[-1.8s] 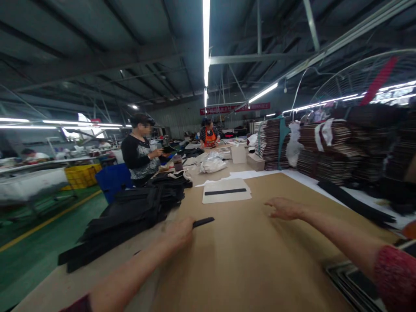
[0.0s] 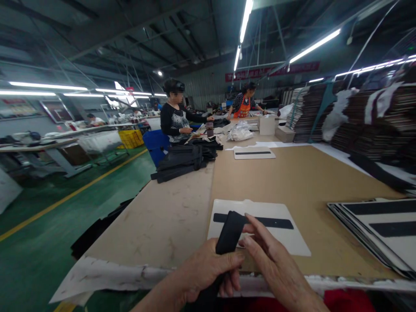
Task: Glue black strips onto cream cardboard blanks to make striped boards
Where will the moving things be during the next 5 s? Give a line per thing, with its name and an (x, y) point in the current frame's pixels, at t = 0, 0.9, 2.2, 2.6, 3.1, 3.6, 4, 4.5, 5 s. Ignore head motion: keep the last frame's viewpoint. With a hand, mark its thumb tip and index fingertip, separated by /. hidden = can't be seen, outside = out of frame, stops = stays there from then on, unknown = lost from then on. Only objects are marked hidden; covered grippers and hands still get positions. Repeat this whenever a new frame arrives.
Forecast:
bundle of black strips: (222, 251) (236, 248) (193, 237) (198, 230) (198, 230) (198, 230) (196, 230) stops
black strip: hidden hidden (275, 209) (252, 206) (247, 206) stops
left hand: (247, 254)/(239, 284) (248, 233)/(252, 252) (206, 231)/(217, 232) (213, 226)/(221, 217) (211, 228)/(220, 218) (214, 228)/(220, 219) (210, 229)/(220, 218) stops
right hand: (245, 238)/(242, 217) (261, 229)/(258, 217) (251, 194)/(251, 196) (226, 201)/(225, 202) (225, 203)/(223, 205) (225, 203)/(223, 202) (279, 204)/(280, 205) (280, 207)/(283, 206) (281, 208)/(283, 207)

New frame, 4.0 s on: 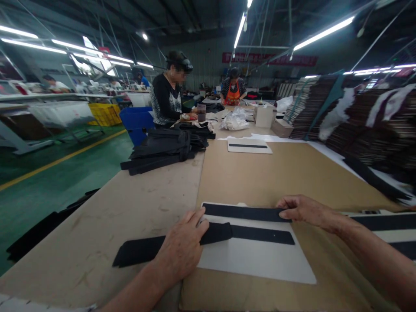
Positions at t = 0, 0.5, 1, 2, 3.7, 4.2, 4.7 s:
cream cardboard blank with black stripes: (250, 238) (250, 238) (250, 238) (250, 238) outside (397, 239) (405, 239)
bundle of black strips: (174, 244) (172, 243) (171, 244) (181, 236) hidden hidden (204, 181)
left hand: (194, 243)/(208, 227) (192, 241)/(208, 224) (193, 241)/(207, 224) (204, 226)/(215, 209) unknown
right hand: (282, 214)/(281, 215) (279, 215)/(282, 213) (278, 215)/(281, 215) (281, 228)/(265, 217) outside outside unknown

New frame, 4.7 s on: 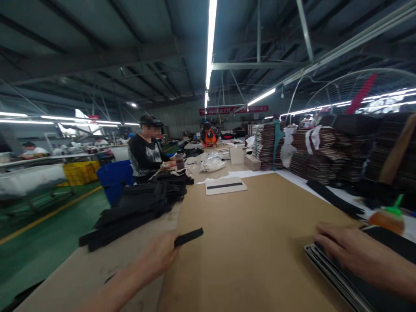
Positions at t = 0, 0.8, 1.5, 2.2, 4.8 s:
cream cardboard blank with black stripes: (226, 185) (225, 185) (225, 191) (232, 303) outside
bundle of black strips: (177, 242) (196, 198) (204, 192) (171, 310) outside
left hand: (177, 245)/(180, 247) (211, 191)/(208, 189) (209, 194)/(206, 193) outside unknown

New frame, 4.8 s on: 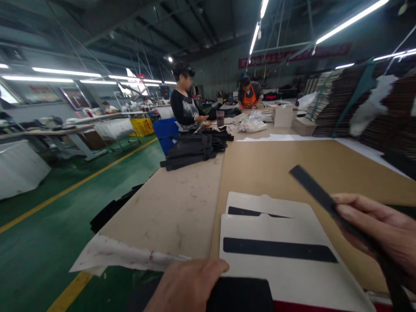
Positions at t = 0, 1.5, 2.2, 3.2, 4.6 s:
cream cardboard blank with black stripes: (283, 256) (274, 251) stops
bundle of black strips: (221, 293) (207, 258) (207, 257) (204, 256) (203, 252)
black strip: (348, 221) (263, 223) stops
left hand: (217, 304)/(226, 282) (219, 260)/(231, 241) (219, 262)/(230, 243) (211, 258)/(228, 240) (225, 243)/(242, 222)
right hand: (336, 208)/(326, 203) (248, 218)/(245, 221) (252, 217)/(249, 217) (314, 224)/(314, 221) (301, 235)/(271, 215)

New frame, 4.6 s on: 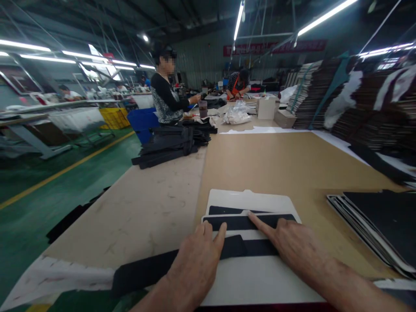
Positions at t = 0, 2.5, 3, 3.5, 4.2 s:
cream cardboard blank with black stripes: (250, 256) hidden outside outside outside
bundle of black strips: (179, 264) hidden hidden (202, 223) (202, 269)
black strip: (248, 222) (274, 213) (391, 200) stops
right hand: (282, 232)/(253, 213) (387, 245)/(363, 208) outside (346, 224)/(336, 209) unknown

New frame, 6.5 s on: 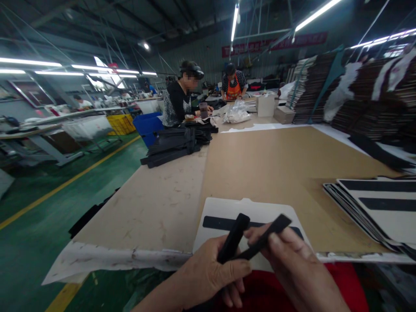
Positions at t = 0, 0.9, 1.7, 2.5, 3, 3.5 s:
bundle of black strips: (226, 251) (190, 234) (191, 234) (182, 234) (181, 234) (182, 230)
black strip: (260, 243) (248, 208) stops
left hand: (251, 263)/(245, 261) (205, 231)/(214, 217) (202, 232)/(214, 217) (197, 231)/(212, 215) (195, 231)/(212, 215) (199, 226)/(213, 208)
right hand: (272, 232)/(263, 240) (220, 202)/(215, 204) (218, 205)/(210, 208) (289, 212)/(289, 214) (290, 210)/(289, 207) (292, 210)/(285, 208)

